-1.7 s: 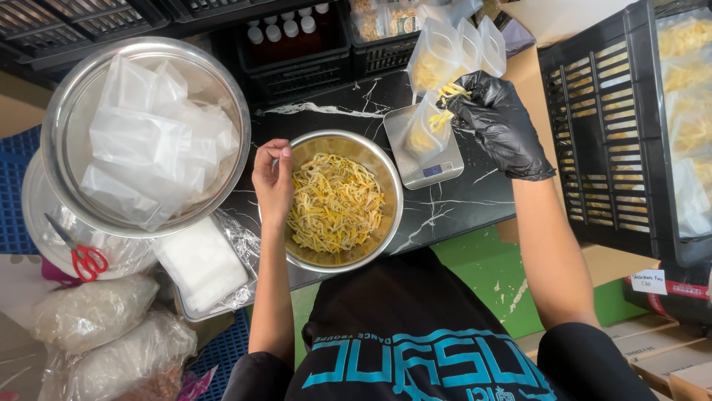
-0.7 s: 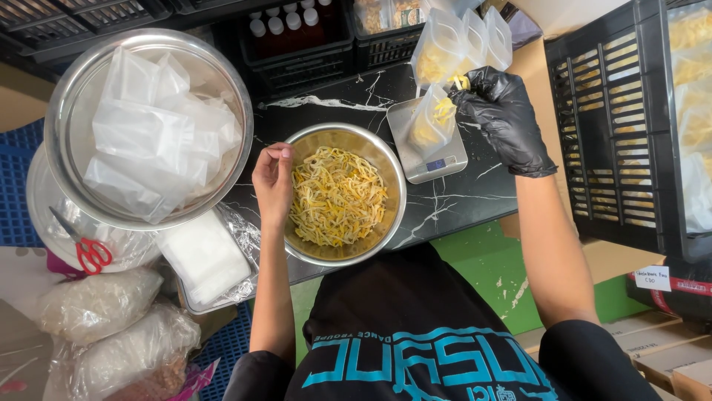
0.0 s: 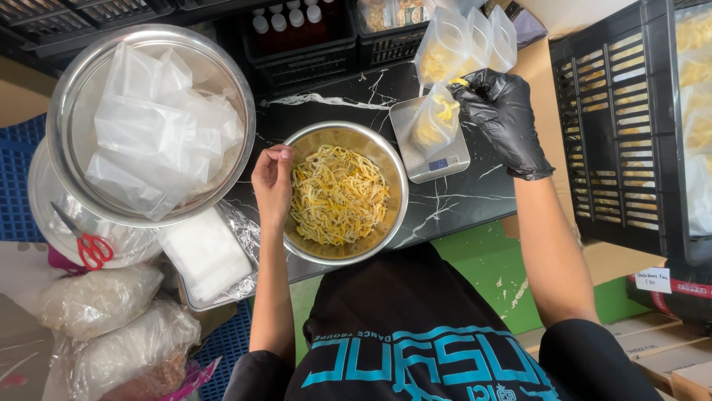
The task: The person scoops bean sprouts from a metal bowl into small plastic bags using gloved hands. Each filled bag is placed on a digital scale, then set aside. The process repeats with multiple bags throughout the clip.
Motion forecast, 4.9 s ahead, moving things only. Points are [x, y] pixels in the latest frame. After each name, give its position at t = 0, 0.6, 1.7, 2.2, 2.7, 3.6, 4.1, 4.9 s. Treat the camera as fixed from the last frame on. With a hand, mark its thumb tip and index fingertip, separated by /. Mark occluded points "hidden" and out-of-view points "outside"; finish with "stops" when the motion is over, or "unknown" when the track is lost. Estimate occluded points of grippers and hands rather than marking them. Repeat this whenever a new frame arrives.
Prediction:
small translucent plastic bag: [433, 121] [433, 121] hidden [423, 113] [428, 110] [425, 124] [425, 124] [411, 80]
handful of bean sprouts: [451, 97] [456, 92] [384, 124] [452, 84] [431, 100] hidden hidden hidden
left hand: [286, 151]/[291, 161] [287, 151]/[292, 160] [266, 150]/[272, 161] [433, 150]/[399, 76] [441, 140]/[415, 62] [403, 145]/[368, 72] [396, 142]/[363, 77] [412, 97]/[406, 55]
right hand: [455, 91]/[455, 89] [468, 91]/[486, 95] [419, 77]/[403, 86] [508, 31]/[515, 48] [445, 94]/[440, 73] [406, 112]/[414, 87] [437, 107]/[435, 97] [499, 129]/[497, 116]

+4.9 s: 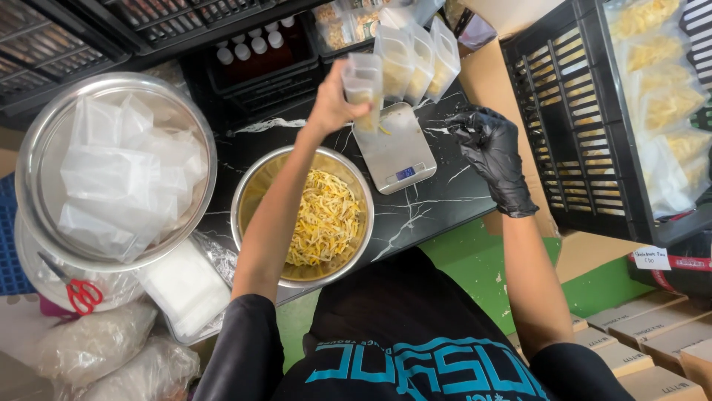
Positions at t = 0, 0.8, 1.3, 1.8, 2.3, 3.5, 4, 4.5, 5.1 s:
small translucent plastic bag: [364, 91] [345, 86] stops
small translucent plastic bag: hidden hidden hidden hidden [150, 160] [323, 222] [309, 204] [295, 216] [297, 197]
left hand: [372, 106]/[360, 67] [345, 110]/[304, 60] [144, 171]/[118, 154] [196, 183]/[163, 168] [175, 188]/[174, 187] [321, 204]/[313, 198] [306, 192]/[302, 193] [295, 198]/[290, 202] [301, 190]/[297, 197]
right hand: [457, 127]/[452, 116] [386, 139]/[393, 130] [393, 136]/[403, 133] [401, 118]/[409, 123] [387, 170]/[386, 156] [312, 188]/[304, 145] [327, 176]/[319, 137] [297, 196]/[299, 158] [333, 205]/[327, 196]

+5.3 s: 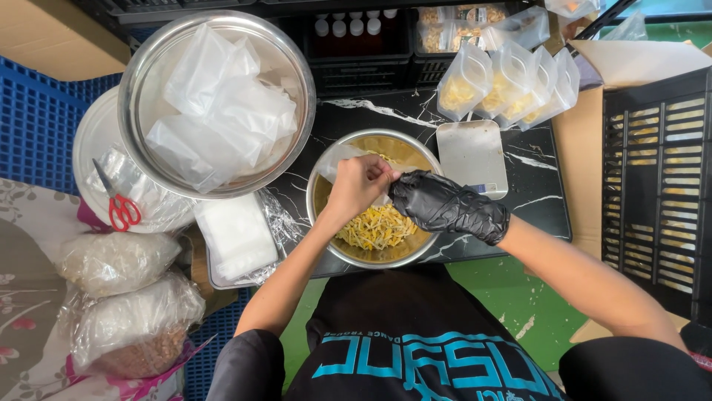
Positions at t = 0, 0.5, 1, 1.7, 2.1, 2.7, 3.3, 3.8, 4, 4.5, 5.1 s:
small translucent plastic bag: [354, 169] [371, 171] [397, 163] [393, 174] [373, 160] [361, 168] [313, 171] [301, 175] [303, 179] [309, 178] [319, 176]
handful of bean sprouts: hidden hidden hidden hidden hidden hidden hidden hidden hidden [356, 175] [376, 161]
left hand: [396, 176]/[390, 179] [334, 129]/[341, 128] [337, 151]/[340, 156] [332, 161]/[336, 160] [399, 191]/[396, 141] [380, 193]/[351, 142] [336, 192]/[295, 144] [323, 193]/[282, 148] [325, 198]/[283, 151] [331, 198]/[293, 149] [346, 198]/[302, 151]
right hand: [404, 195]/[398, 187] [421, 190]/[407, 188] [446, 181]/[441, 178] [434, 186]/[439, 182] [399, 173]/[410, 168] [422, 146]/[414, 129] [370, 201]/[359, 181] [356, 188]/[352, 151] [352, 207]/[337, 148] [356, 190]/[344, 159] [372, 170]/[373, 142]

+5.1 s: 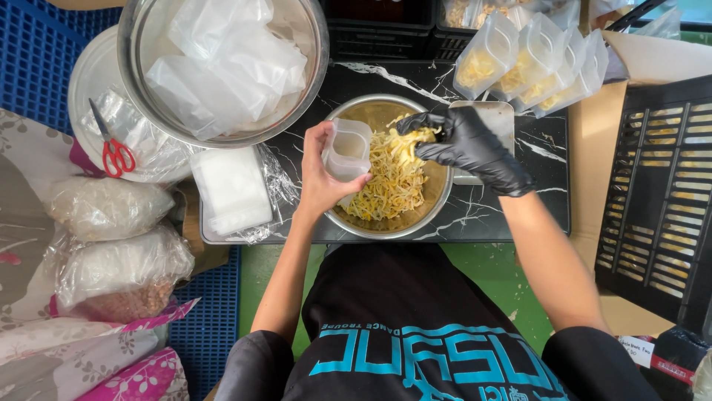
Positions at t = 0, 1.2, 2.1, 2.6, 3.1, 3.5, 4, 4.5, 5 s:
small translucent plastic bag: [347, 150] [384, 154] [386, 165] [350, 162] [329, 159] [324, 166] [364, 166] [374, 163] [383, 163]
handful of bean sprouts: [409, 141] [412, 146] [411, 156] hidden hidden hidden hidden hidden hidden
handful of bean sprouts: hidden hidden hidden hidden [380, 160] [410, 139] [385, 133] [387, 140] hidden
left hand: [372, 177]/[332, 121] [399, 181]/[380, 125] [407, 188]/[388, 135] [370, 178]/[354, 126] [345, 172]/[324, 120] [345, 176]/[321, 127] [386, 177]/[362, 127] [391, 179]/[368, 131] [396, 186]/[374, 134]
right hand: [405, 151]/[409, 120] [421, 138]/[431, 123] [404, 135]/[404, 117] [425, 122]/[420, 104] [379, 184]/[368, 152] [394, 150]/[389, 137] [378, 145]/[362, 129] [408, 100]/[400, 80] [426, 111]/[418, 92]

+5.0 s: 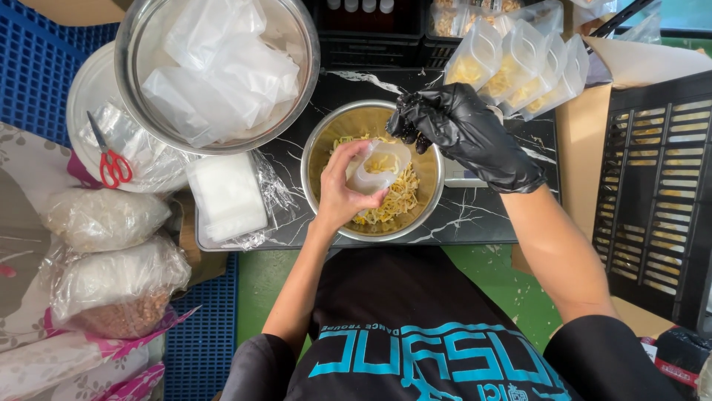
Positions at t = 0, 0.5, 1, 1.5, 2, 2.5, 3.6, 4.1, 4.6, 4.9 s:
small translucent plastic bag: [376, 168] [457, 150] [516, 123] [512, 129] stops
handful of bean sprouts: hidden hidden hidden hidden [384, 154] [405, 152] [403, 155] [407, 156] [425, 148] [423, 152]
left hand: [392, 193]/[369, 143] [466, 167]/[449, 114] [520, 149]/[512, 83] [404, 121]/[379, 76] [321, 152]/[309, 131] [335, 149]/[328, 131] [329, 140]/[326, 130] [337, 144]/[337, 131] [351, 143]/[352, 130] [383, 147]/[384, 138]
right hand: [417, 120]/[409, 102] [516, 132]/[513, 114] [569, 170]/[576, 154] [464, 157]/[467, 140] [391, 187]/[383, 156] [413, 156]/[414, 143] [405, 142]/[404, 136] [416, 133]/[413, 114] [432, 133]/[435, 110] [422, 140]/[431, 117]

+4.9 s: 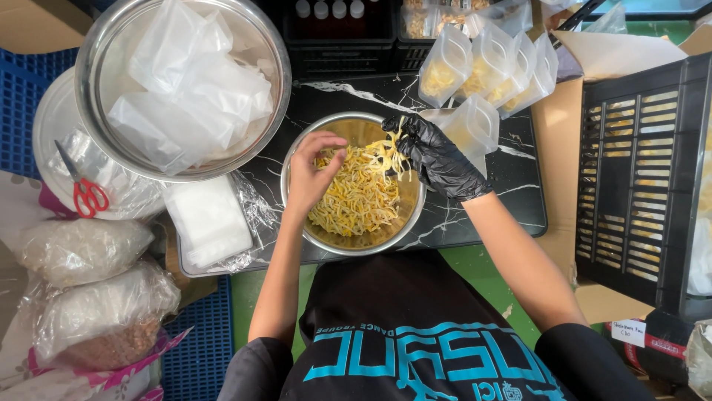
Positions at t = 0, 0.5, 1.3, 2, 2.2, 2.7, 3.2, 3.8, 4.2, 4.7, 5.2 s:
small translucent plastic bag: [471, 126] [471, 126] [471, 126] [471, 126] [471, 126] [493, 113] [498, 115] [499, 115] [497, 120] stops
handful of bean sprouts: [388, 154] [384, 158] [390, 161] [486, 99] [540, 77] [552, 75] [505, 106] [490, 116] hidden hidden hidden
left hand: [347, 152]/[346, 143] [374, 153]/[372, 144] [323, 132]/[316, 136] [375, 119]/[375, 79] [471, 151]/[446, 77] [500, 142]/[470, 75] [498, 142]/[474, 80] [497, 157]/[473, 82] [395, 145]/[393, 144] [362, 167]/[365, 171] [370, 174]/[370, 178]
right hand: [384, 143]/[391, 119] [374, 150]/[380, 126] [393, 160]/[390, 149] [497, 87]/[485, 70] [564, 54]/[563, 26] [575, 55]/[572, 35] [522, 91]/[514, 79] [531, 103]/[539, 83] [452, 145]/[449, 139] [379, 201]/[383, 198] [462, 161]/[461, 158]

